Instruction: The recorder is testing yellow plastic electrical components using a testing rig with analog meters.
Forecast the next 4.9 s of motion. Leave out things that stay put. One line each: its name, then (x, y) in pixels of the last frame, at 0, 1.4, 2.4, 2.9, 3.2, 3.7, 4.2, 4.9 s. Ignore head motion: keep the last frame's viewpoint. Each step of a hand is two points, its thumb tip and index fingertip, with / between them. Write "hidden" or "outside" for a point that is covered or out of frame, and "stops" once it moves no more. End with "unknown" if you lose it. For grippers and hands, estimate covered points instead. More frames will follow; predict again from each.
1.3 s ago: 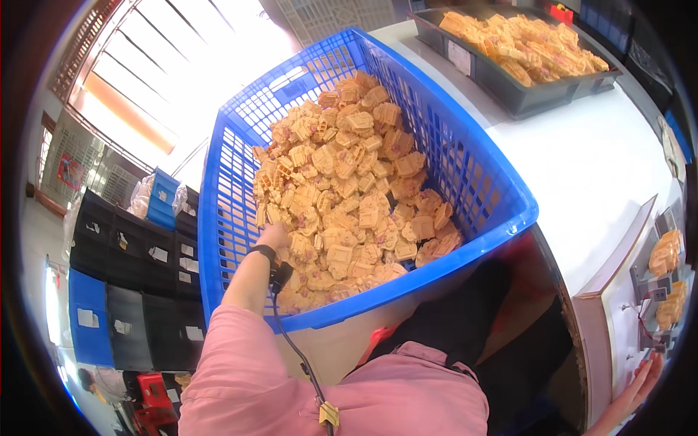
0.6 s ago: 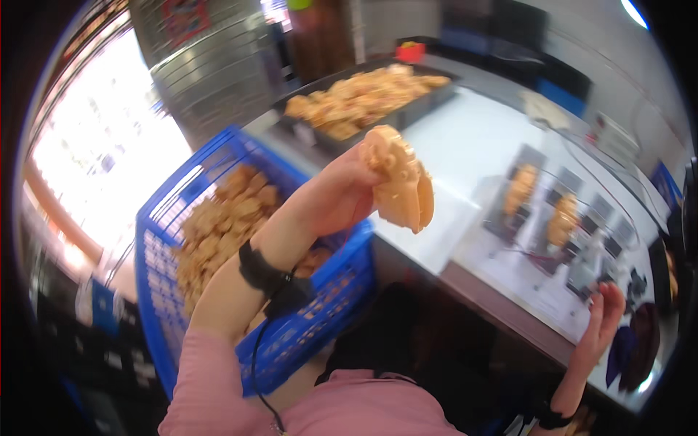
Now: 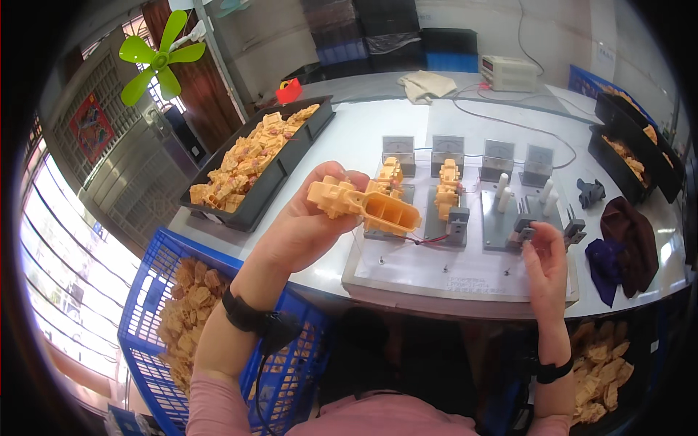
yellow plastic gearbox component: (365, 206) (429, 152) (487, 147) (501, 173) (508, 199) stops
left hand: (352, 221)/(339, 176) (405, 169)/(408, 115) (474, 154)/(482, 134) (483, 166)/(509, 161) (496, 200)/(519, 198) (373, 221)/(391, 197) (365, 262)/(369, 251) (376, 268)/(379, 258)
right hand: (526, 247)/(533, 224) (518, 253)/(521, 237) (515, 257)/(520, 242) (517, 258)/(521, 243) (517, 259)/(521, 243) (533, 249)/(534, 245) (521, 257)/(521, 257) (518, 272)/(519, 266)

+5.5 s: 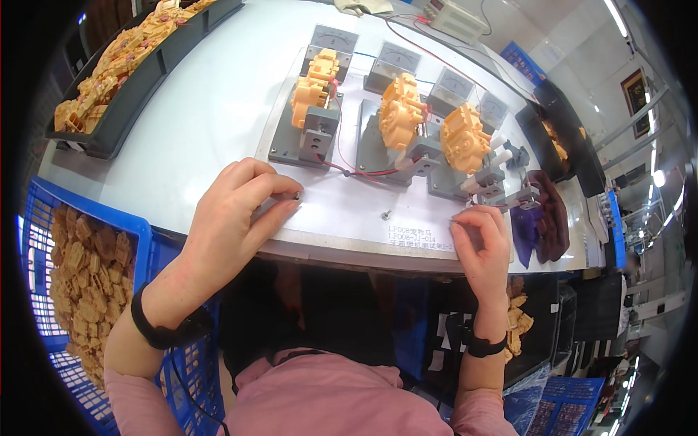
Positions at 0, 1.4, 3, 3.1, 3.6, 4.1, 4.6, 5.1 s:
left hand: (285, 206)/(288, 194) (297, 206)/(297, 191) (289, 206)/(295, 194) (289, 206)/(294, 193) (292, 197)/(295, 190) (294, 194)/(293, 190) (294, 196)/(293, 191) (289, 197)/(290, 190)
right hand: (456, 229)/(461, 221) (398, 223)/(403, 213) (399, 222)/(404, 211) (399, 222)/(404, 211) (399, 220)/(402, 210) (398, 222)/(403, 208) (397, 216)/(402, 210) (466, 229)/(467, 224)

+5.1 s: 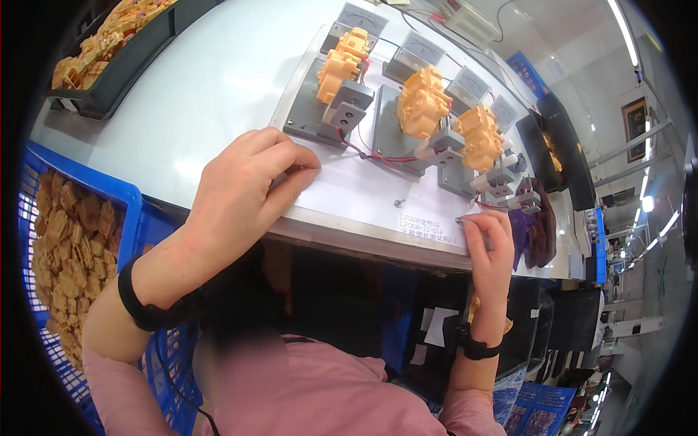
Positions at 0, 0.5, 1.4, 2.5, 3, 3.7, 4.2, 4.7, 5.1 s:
left hand: (301, 174)/(301, 167) (306, 174)/(303, 168) (301, 174)/(302, 166) (301, 174)/(303, 165) (300, 174)/(302, 165) (298, 173)/(302, 166) (296, 177)/(302, 169) (285, 184)/(295, 174) (281, 185)/(289, 176)
right hand: (468, 225)/(469, 221) (465, 220)/(467, 218) (464, 220)/(466, 217) (464, 220)/(467, 215) (464, 220)/(467, 214) (431, 215)/(437, 198) (396, 209)/(403, 204) (391, 218)/(405, 199) (389, 218)/(403, 202)

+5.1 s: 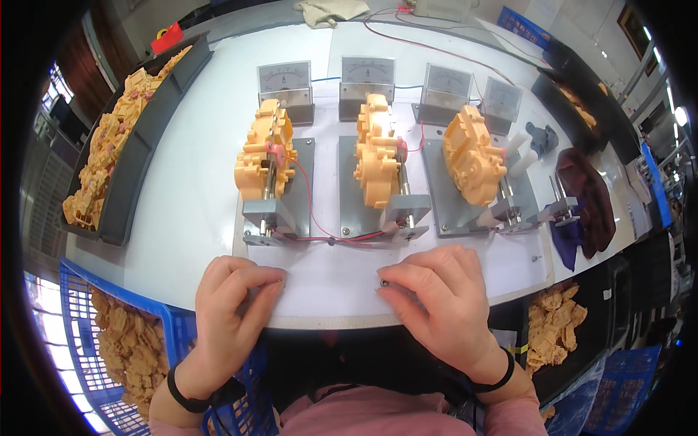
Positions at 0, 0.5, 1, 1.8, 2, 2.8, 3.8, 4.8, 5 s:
yellow plastic gearbox component: (264, 149) (264, 149) (264, 149) (264, 149) (264, 149) (264, 149) (264, 149) (269, 136) (253, 131)
left hand: (269, 285)/(272, 277) (276, 291)/(275, 283) (279, 291)/(278, 281) (291, 292)/(289, 279) (290, 289)/(290, 278) (300, 284)/(292, 278) (293, 281)/(287, 276) (287, 150)/(264, 108) (245, 135)/(244, 87)
right hand: (386, 290)/(391, 275) (387, 288)/(391, 279) (392, 290)/(394, 280) (401, 284)/(403, 276) (409, 282)/(414, 271) (459, 266)/(450, 263) (424, 282)/(423, 285) (257, 282)/(258, 225) (241, 288)/(244, 232)

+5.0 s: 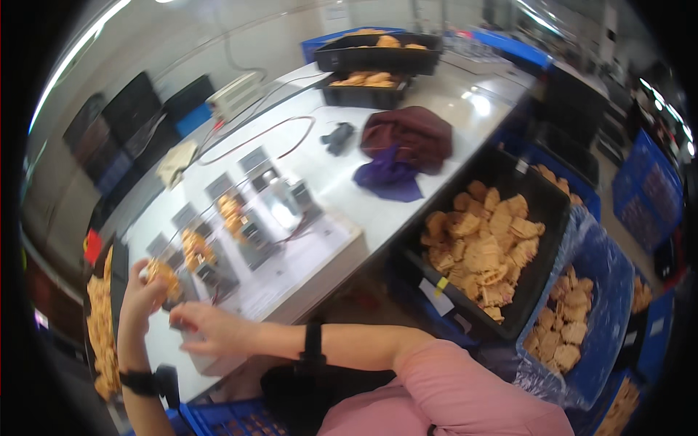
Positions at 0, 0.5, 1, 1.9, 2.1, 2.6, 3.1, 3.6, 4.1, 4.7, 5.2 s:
yellow plastic gearbox component: (162, 279) (228, 276) (517, 134) hidden hidden hidden hidden hidden hidden hidden hidden
left hand: (158, 283)/(148, 261) (220, 310)/(197, 264) (253, 366)/(250, 336) (223, 369)/(211, 344) (219, 373)/(209, 346) (212, 372)/(204, 347) (211, 372)/(204, 347) (211, 373)/(204, 347) (210, 373)/(204, 346) (219, 376)/(209, 348) (220, 372)/(209, 343)
right hand: (187, 348)/(175, 321) (239, 289)/(224, 281) (508, 140)/(516, 140) (266, 293)/(261, 288) (247, 310)/(245, 302) (236, 307)/(239, 302) (236, 308)/(238, 303) (237, 309)/(238, 303) (237, 309)/(239, 304) (242, 309)/(244, 306) (244, 308)/(245, 304)

